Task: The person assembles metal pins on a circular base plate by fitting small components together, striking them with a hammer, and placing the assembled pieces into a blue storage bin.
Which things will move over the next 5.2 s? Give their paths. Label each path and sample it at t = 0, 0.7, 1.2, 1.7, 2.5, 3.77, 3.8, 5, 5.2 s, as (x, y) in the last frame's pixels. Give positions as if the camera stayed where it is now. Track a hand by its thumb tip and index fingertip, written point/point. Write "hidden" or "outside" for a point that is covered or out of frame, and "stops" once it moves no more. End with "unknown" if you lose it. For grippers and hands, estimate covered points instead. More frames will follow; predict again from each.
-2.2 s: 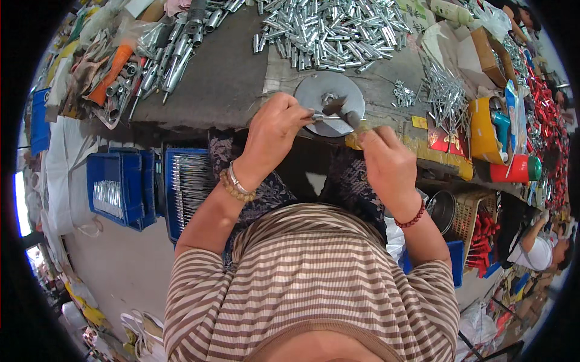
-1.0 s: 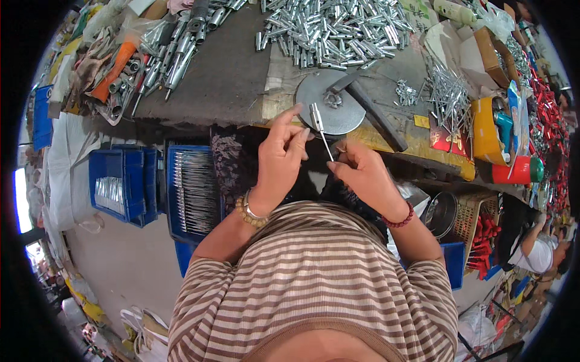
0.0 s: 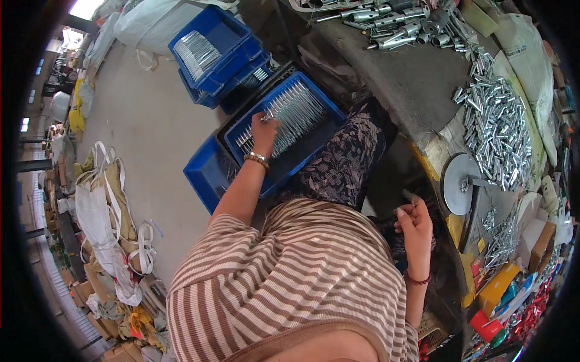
short silver metal socket: hidden hidden (448, 87) (434, 111) (442, 166) (442, 179) stops
left hand: (277, 119)/(267, 113) (379, 77)/(377, 69) (447, 101)/(450, 85) (430, 112)/(434, 105) (438, 167)/(449, 156) (437, 176)/(442, 172) stops
right hand: (399, 212)/(405, 196) (390, 212)/(396, 199) (403, 225)/(407, 214) (432, 236)/(438, 226) (483, 231)/(486, 228) (454, 205)/(454, 202) (452, 204)/(453, 202) (453, 189)/(469, 173) (452, 190)/(469, 175)

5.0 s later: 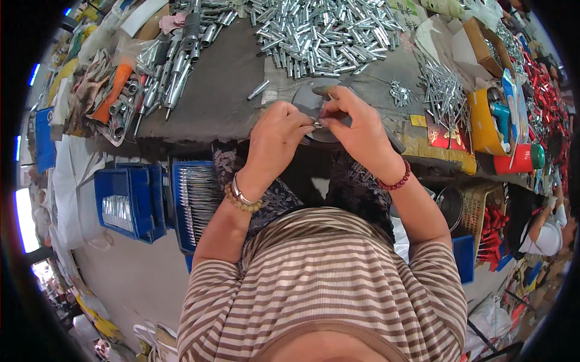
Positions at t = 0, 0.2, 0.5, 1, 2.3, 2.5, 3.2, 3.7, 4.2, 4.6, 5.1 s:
hammer with dark handle: (391, 138) (391, 138) (391, 138) (362, 105) (344, 113) (352, 102) (361, 104) stops
short silver metal socket: (315, 124) (314, 124) (314, 124) (314, 123) (314, 124) (312, 127) (299, 131) (196, 194) (188, 204) hidden hidden
thin metal rod: hidden hidden hidden (342, 128) (336, 124) (333, 126) (311, 162) (218, 200) hidden hidden hidden
short silver metal socket: (258, 90) (258, 90) (258, 90) (258, 90) (258, 90) (258, 90) (258, 90) (258, 90) (258, 90) (258, 90) (276, 92)
left hand: (307, 129)/(305, 123) (308, 128)/(306, 122) (303, 127)/(303, 122) (305, 127)/(305, 120) (304, 128)/(304, 121) (306, 129)/(303, 125) (299, 146)/(285, 123) (202, 195)/(193, 192) (192, 203)/(185, 205) (214, 117)/(213, 115) (271, 97)/(266, 92)
right hand: (325, 121)/(319, 95) (326, 122)/(323, 96) (324, 126)/(312, 108) (369, 122)/(369, 104) (357, 132)/(350, 116) (356, 134)/(356, 121) (317, 182)/(316, 169) (312, 185)/(305, 169) (311, 185)/(305, 171) (301, 192)/(298, 176) (436, 119)/(443, 115)

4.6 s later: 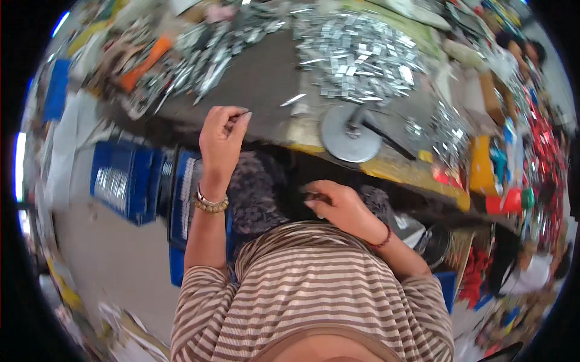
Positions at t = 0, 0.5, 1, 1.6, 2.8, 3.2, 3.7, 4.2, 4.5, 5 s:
short silver metal socket: (293, 100) (304, 106) (338, 134) (336, 141) (336, 144) (334, 146) (335, 150) (333, 145) (332, 142) (331, 141)
thin metal rod: hidden hidden hidden hidden (345, 146) (353, 152) (354, 157) hidden hidden hidden
left hand: (241, 116)/(239, 114) (297, 110)/(293, 104) (329, 138)/(327, 131) (324, 142)/(323, 135) (324, 147)/(323, 141) (322, 147)/(322, 141) (324, 153)/(323, 148) (319, 146)/(321, 142) (314, 145)/(320, 143) (321, 147)/(321, 144)
right hand: (309, 203)/(308, 188) (439, 154)/(445, 151) (428, 128)/(435, 125) (430, 132)/(432, 132) (351, 150)/(356, 147) (382, 138)/(387, 131) (400, 130)/(404, 127) (341, 142)/(337, 131) (342, 147)/(339, 127) (342, 148)/(340, 136)

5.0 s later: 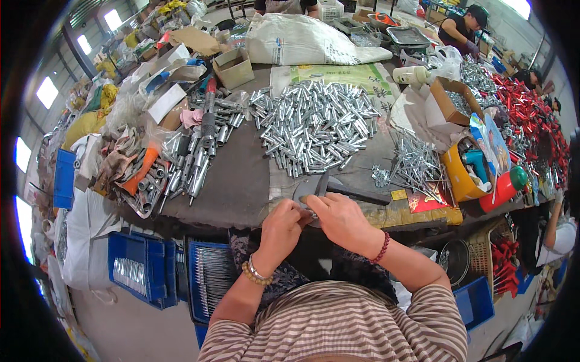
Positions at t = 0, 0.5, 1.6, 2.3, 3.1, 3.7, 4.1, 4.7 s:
short silver metal socket: (309, 213) hidden (315, 214) (314, 217) (278, 199) (291, 208) (300, 213) (316, 219)
thin metal rod: hidden hidden (338, 213) (334, 215) (294, 201) (310, 210) (321, 216) (335, 224)
left hand: (305, 219)/(304, 217) (306, 218)/(303, 215) (308, 217)/(307, 213) (307, 220)/(306, 216) (273, 200)/(277, 195) (260, 200)/(259, 196) (294, 217)/(297, 211) (308, 221)/(307, 217)
right hand: (320, 216)/(314, 207) (315, 219)/(308, 210) (356, 219)/(349, 210) (351, 205)/(346, 195) (409, 280)/(422, 273) (372, 319)/(379, 313) (390, 257)/(392, 258) (345, 230)/(351, 225)

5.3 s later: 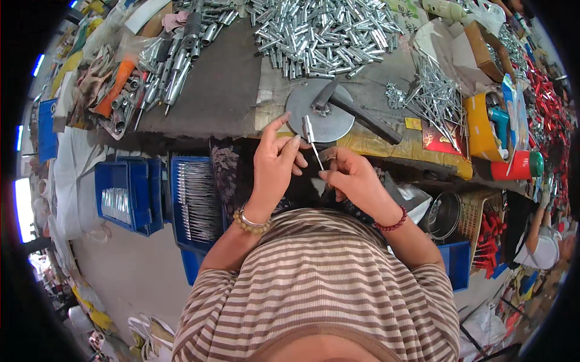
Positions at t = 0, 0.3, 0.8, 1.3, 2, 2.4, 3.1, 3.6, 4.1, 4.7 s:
short silver metal socket: (308, 129) (294, 126) (196, 183) (188, 198) hidden hidden hidden hidden hidden hidden
thin metal rod: (317, 157) (304, 157) (216, 197) hidden hidden hidden hidden hidden hidden hidden
handful of silver metal sockets: hidden hidden hidden hidden (286, 54) (290, 68) (320, 62) (285, 78) (281, 88) (258, 84)
left hand: (297, 138)/(288, 116) (295, 139)/(278, 116) (203, 187)/(194, 183) (194, 198)/(186, 199) (304, 62)/(301, 47) (302, 76)/(296, 65) (327, 74)/(327, 60) (280, 81)/(279, 72) (315, 72)/(313, 62) (283, 76)/(279, 73)
right hand: (321, 174)/(319, 162) (307, 176)/(306, 162) (300, 175)/(294, 158) (301, 178)/(293, 167) (301, 181)/(298, 169) (307, 180)/(302, 168) (329, 139)/(331, 127) (329, 138)/(330, 127) (327, 138)/(330, 130) (410, 113)/(412, 106)

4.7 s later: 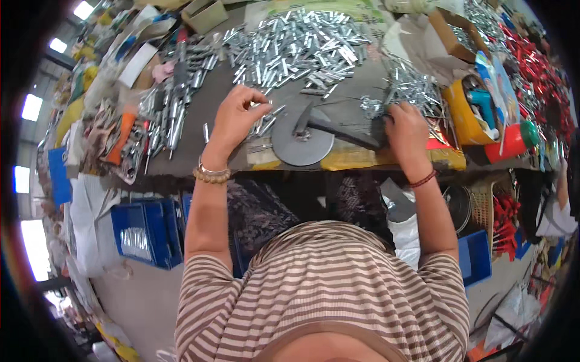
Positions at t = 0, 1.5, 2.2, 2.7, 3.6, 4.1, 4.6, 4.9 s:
hammer with dark handle: (335, 130) (335, 130) (335, 130) (335, 130) (335, 130) (328, 129) (319, 148) (328, 130)
short silver metal socket: (264, 104) (290, 153) (292, 154) (292, 155) (295, 154) (296, 152) (291, 153) hidden
thin metal rod: hidden (306, 151) (318, 154) (319, 155) (319, 154) (320, 153) (308, 153) hidden
left hand: (263, 113)/(259, 110) (287, 158)/(284, 152) (285, 160)/(284, 154) (285, 160)/(284, 154) (290, 158)/(287, 154) (291, 158)/(287, 154) (286, 158)/(285, 154) (286, 157)/(289, 149)
right hand: (387, 118)/(387, 111) (316, 153)/(318, 147) (366, 122)/(368, 115) (371, 116)/(374, 110) (309, 154)/(307, 145) (343, 135)/(339, 122) (343, 157)/(334, 150) (343, 148)/(333, 134)

